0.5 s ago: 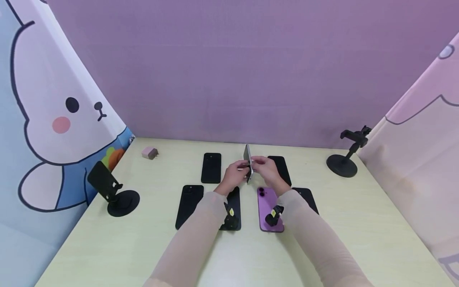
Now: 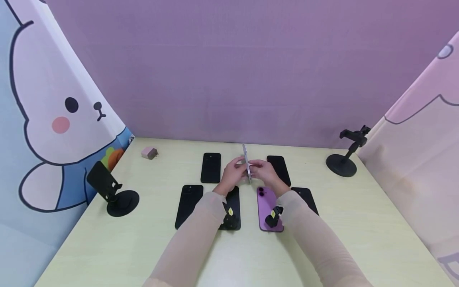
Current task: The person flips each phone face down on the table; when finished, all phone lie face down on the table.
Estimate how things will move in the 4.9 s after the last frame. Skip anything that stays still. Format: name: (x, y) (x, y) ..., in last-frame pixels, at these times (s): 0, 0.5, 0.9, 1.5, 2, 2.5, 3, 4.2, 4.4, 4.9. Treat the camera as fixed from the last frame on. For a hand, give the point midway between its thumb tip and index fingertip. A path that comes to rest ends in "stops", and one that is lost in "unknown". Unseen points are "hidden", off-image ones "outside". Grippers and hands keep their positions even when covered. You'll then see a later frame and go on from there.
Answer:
left hand: (246, 161) (243, 166) (241, 171) (240, 173) (243, 172) (271, 174) (274, 177) (278, 173) (279, 171) (278, 166)
right hand: (248, 165) (246, 170) (248, 174) (248, 175) (253, 172) (280, 173) (280, 178) (283, 165) stops

